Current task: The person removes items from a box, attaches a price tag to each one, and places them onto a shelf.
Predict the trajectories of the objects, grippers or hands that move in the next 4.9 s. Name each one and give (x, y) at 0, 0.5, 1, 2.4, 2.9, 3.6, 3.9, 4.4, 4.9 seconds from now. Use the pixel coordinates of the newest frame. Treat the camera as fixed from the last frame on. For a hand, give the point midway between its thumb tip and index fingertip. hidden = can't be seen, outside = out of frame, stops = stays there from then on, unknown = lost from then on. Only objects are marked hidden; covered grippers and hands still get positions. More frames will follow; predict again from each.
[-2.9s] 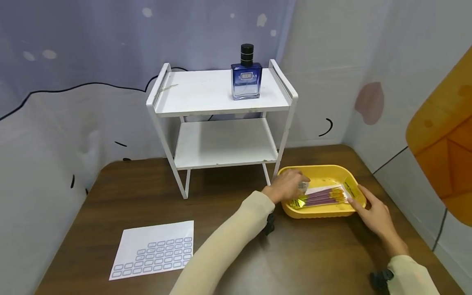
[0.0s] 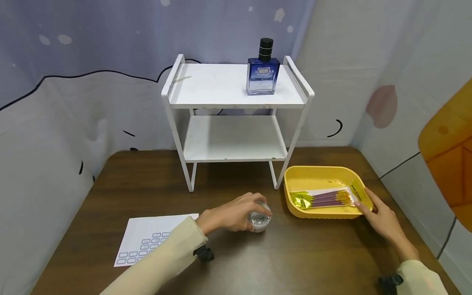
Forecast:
clear round plastic jar: (259, 218) (245, 222) (242, 221) (240, 223) (240, 223) (240, 223) (240, 223) (240, 223) hidden
white sheet of price labels: (156, 239) (156, 239) (156, 239) (161, 242) (157, 244) (162, 245) (173, 239) (199, 227) (207, 218)
left hand: (260, 221) (246, 223) (243, 224) (139, 230) (136, 234) (145, 218) (153, 212) (159, 204) (176, 209)
right hand: (357, 194) (357, 194) (357, 194) (192, 223) (179, 230) (184, 232) (189, 224) (209, 210) (222, 204)

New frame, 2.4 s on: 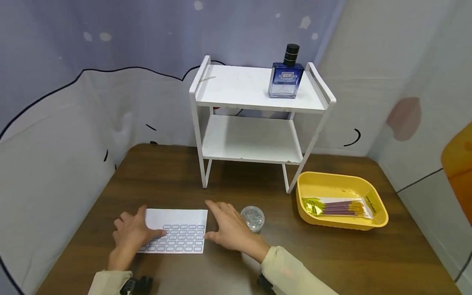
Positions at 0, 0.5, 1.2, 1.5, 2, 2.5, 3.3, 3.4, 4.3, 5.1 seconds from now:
white sheet of price labels: (173, 231) (170, 233) (175, 234) (186, 229) (212, 220) (220, 212) (227, 220) (227, 223) (231, 220) (230, 224)
left hand: (154, 218) (151, 221) (161, 207) (169, 202) (176, 195) (192, 201) (205, 198) (207, 198) (214, 199) (215, 201)
right hand: (205, 216) (191, 222) (196, 224) (202, 217) (223, 205) (235, 200) (224, 206) (224, 205) (224, 210) (227, 216)

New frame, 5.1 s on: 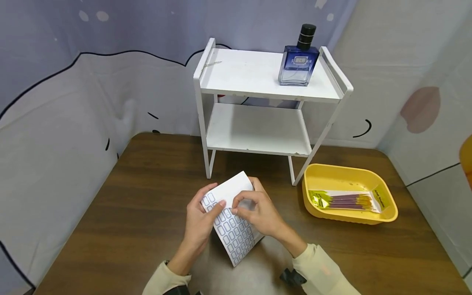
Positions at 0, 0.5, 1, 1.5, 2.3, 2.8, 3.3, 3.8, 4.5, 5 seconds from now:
white sheet of price labels: (235, 218) (234, 219) (230, 220) (194, 207) (153, 224) stops
small blue-bordered price label: (234, 211) (234, 213) (237, 204) (258, 194) (267, 197) (267, 202) (274, 202) (279, 202) (278, 204) (268, 210)
left hand: (219, 193) (218, 194) (210, 195) (170, 186) (121, 214) (133, 221) (230, 215) (255, 214) (258, 214) (257, 204)
right hand: (232, 209) (234, 211) (238, 203) (255, 193) (263, 198) (262, 202) (270, 202) (274, 202) (275, 201) (265, 209)

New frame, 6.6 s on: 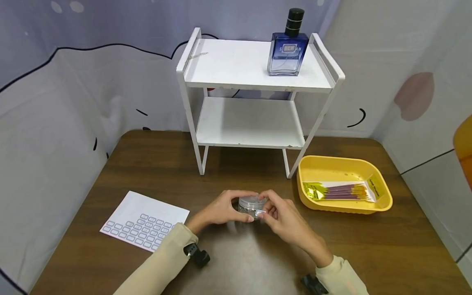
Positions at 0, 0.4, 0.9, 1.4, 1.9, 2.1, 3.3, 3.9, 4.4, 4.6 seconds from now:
clear round plastic jar: (252, 207) (252, 208) (251, 208) (252, 209) (250, 212) (250, 212) (247, 192) (240, 161) (228, 87) hidden
small blue-bordered price label: (259, 213) (259, 213) (258, 215) (258, 217) (255, 220) (254, 219) (249, 200) (242, 171) (234, 102) hidden
left hand: (253, 206) (253, 206) (253, 207) (252, 208) (250, 210) (249, 209) (245, 192) (238, 161) (226, 90) unknown
right hand: (256, 207) (256, 206) (257, 207) (257, 207) (255, 208) (255, 210) (331, 109) (325, 88) (326, 88) unknown

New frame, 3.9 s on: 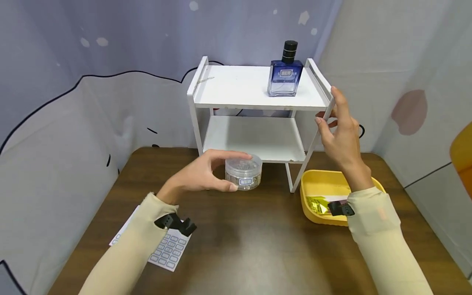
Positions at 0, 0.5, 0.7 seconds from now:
clear round plastic jar: (243, 172) (233, 107) hidden
small blue-bordered price label: (246, 181) (237, 119) hidden
left hand: (242, 172) (231, 109) unknown

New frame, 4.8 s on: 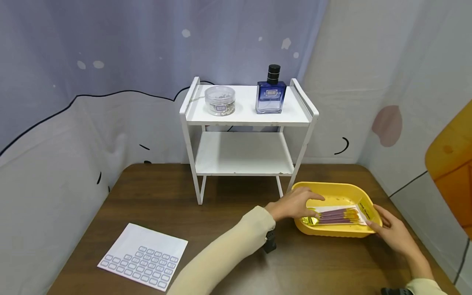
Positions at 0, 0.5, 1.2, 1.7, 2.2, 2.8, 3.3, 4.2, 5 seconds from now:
pack of purple paintbrushes: (333, 216) (333, 216) (335, 215) (335, 215) (337, 204) (336, 189) (317, 208) (243, 243) (241, 241)
left hand: (318, 208) (322, 212) (320, 213) (319, 216) (319, 206) (313, 192) (291, 209) (226, 242) (224, 239)

